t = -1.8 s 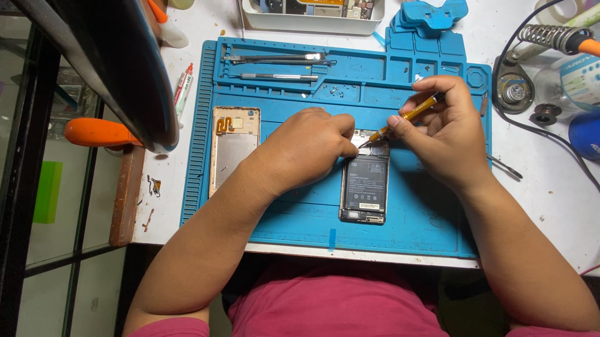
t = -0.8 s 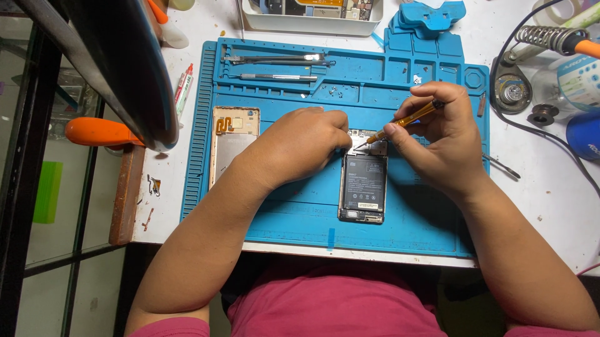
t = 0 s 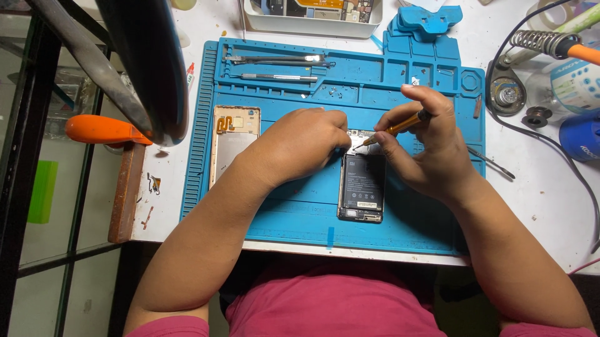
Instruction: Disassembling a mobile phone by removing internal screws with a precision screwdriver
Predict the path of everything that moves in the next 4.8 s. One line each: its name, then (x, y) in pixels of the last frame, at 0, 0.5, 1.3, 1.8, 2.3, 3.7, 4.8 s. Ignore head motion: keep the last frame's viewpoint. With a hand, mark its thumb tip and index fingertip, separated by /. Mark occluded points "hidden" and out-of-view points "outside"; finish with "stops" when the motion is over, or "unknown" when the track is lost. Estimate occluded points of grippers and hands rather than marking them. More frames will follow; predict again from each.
gold precision screwdriver: (396, 129) (391, 132) (382, 131) (383, 136) (381, 131) (376, 131) (381, 130)
right hand: (380, 138)/(403, 92) (376, 145)/(395, 98) (378, 141)/(391, 101) (367, 144)/(370, 115) (369, 143)/(384, 89) (375, 141)/(379, 100) (367, 142)/(383, 102)

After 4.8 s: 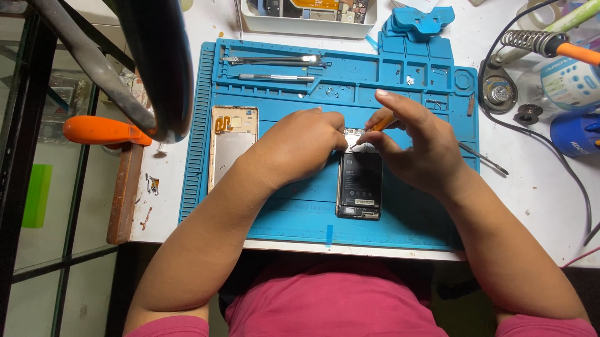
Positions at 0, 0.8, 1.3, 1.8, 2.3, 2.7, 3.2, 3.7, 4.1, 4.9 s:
gold precision screwdriver: (378, 127) (374, 125) (469, 90) (442, 103) (452, 99) (310, 149) (248, 153) (240, 152) (262, 148) (396, 107)
left hand: (329, 149)/(342, 154) (328, 148)/(343, 154) (330, 145)/(337, 149) (328, 147)/(346, 147) (366, 197)/(374, 184) (351, 234)/(346, 242) (354, 250)/(332, 250) (353, 251)/(334, 249) (354, 248)/(330, 250) (361, 253)/(359, 213)
right hand: (365, 139)/(380, 99) (367, 138)/(373, 98) (450, 99)/(536, 28) (428, 116)/(457, 56) (435, 109)/(473, 57) (302, 165)/(301, 146) (244, 169)/(238, 152) (239, 165)/(235, 139) (270, 152)/(266, 129) (386, 115)/(407, 93)

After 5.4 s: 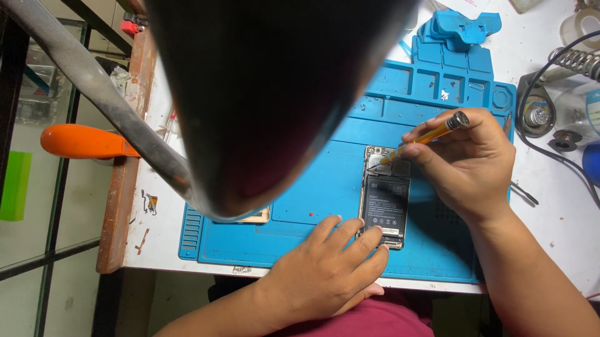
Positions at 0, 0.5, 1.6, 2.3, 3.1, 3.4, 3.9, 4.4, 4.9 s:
gold precision screwdriver: (422, 140) (421, 143) (414, 156) (411, 155) (397, 161) (395, 160) (399, 160) (397, 157) (398, 155)
right hand: (408, 152)/(437, 128) (407, 154)/(436, 133) (393, 166)/(417, 147) (395, 163)/(420, 140) (399, 168)/(407, 137) (390, 165)/(405, 133) (377, 171)/(402, 139) (395, 168)/(408, 129) (383, 166)/(412, 127)

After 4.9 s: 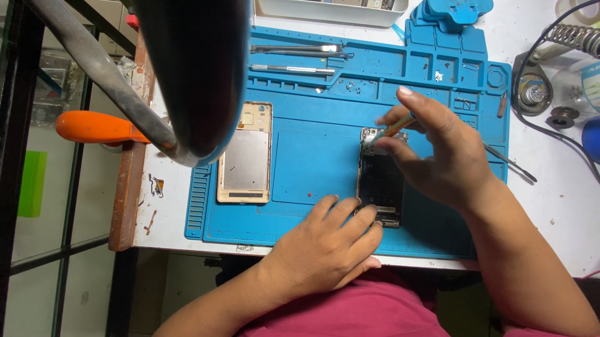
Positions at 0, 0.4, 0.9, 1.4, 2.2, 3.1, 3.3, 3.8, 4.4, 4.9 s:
gold precision screwdriver: (393, 130) (393, 132) (392, 130) (390, 137) (390, 136) (382, 130) (296, 155) (272, 154) (267, 154) (425, 120)
left hand: (384, 265)/(376, 228) (384, 265)/(375, 228) (384, 264)/(376, 227) (383, 265)/(374, 229) (383, 265)/(375, 231) (375, 266)/(375, 235) (376, 265)/(374, 232) (369, 262)/(378, 228) (373, 269)/(376, 234) (342, 220)/(335, 199)
right hand: (379, 144)/(403, 99) (386, 144)/(398, 101) (380, 146)/(403, 108) (378, 143)/(388, 119) (381, 145)/(387, 115) (369, 143)/(398, 85) (289, 173)/(286, 109) (266, 174)/(264, 132) (262, 169)/(257, 111) (422, 123)/(449, 56)

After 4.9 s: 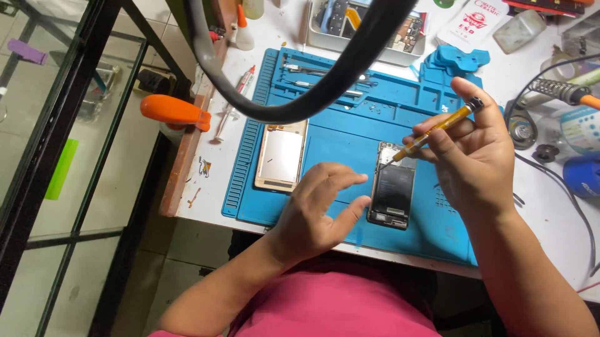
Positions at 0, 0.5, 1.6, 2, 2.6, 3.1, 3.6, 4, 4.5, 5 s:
gold precision screwdriver: (435, 131) (460, 140) (491, 157) (490, 156) (488, 153) (465, 133) (457, 123) (453, 123) stops
left hand: (365, 201)/(363, 181) (409, 181)/(412, 174) (405, 183)/(406, 171) (405, 182)/(406, 171) (409, 191)/(409, 180) (403, 224)/(400, 201) (405, 231)/(397, 197) stops
right hand: (433, 131)/(455, 86) (465, 140)/(483, 98) (489, 162)/(532, 117) (488, 161)/(533, 118) (488, 158)/(531, 116) (464, 132)/(495, 98) (449, 122)/(481, 91) (445, 123)/(477, 90) stops

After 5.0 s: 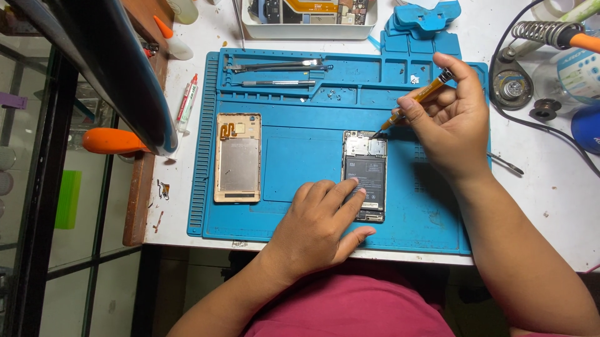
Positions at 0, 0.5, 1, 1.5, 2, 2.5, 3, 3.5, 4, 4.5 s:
gold precision screwdriver: (414, 101) (415, 103) (405, 114) (404, 118) (403, 121) (402, 124) (417, 108) (419, 109) (421, 106) (456, 105)
left hand: (373, 230)/(362, 193) (374, 230)/(362, 193) (373, 230)/(362, 193) (373, 230)/(363, 194) (378, 205)/(362, 173) (342, 148)/(342, 147) (364, 147)/(360, 140) (360, 146)/(362, 137) (367, 147)/(366, 143) (376, 140)/(379, 132)
right hand: (405, 103)/(435, 58) (402, 107)/(435, 62) (389, 124)/(419, 85) (388, 127)/(417, 89) (387, 130)/(416, 92) (384, 135)/(412, 98) (406, 113)/(444, 67) (407, 114)/(448, 68) (408, 109)/(448, 63) (452, 104)/(508, 58)

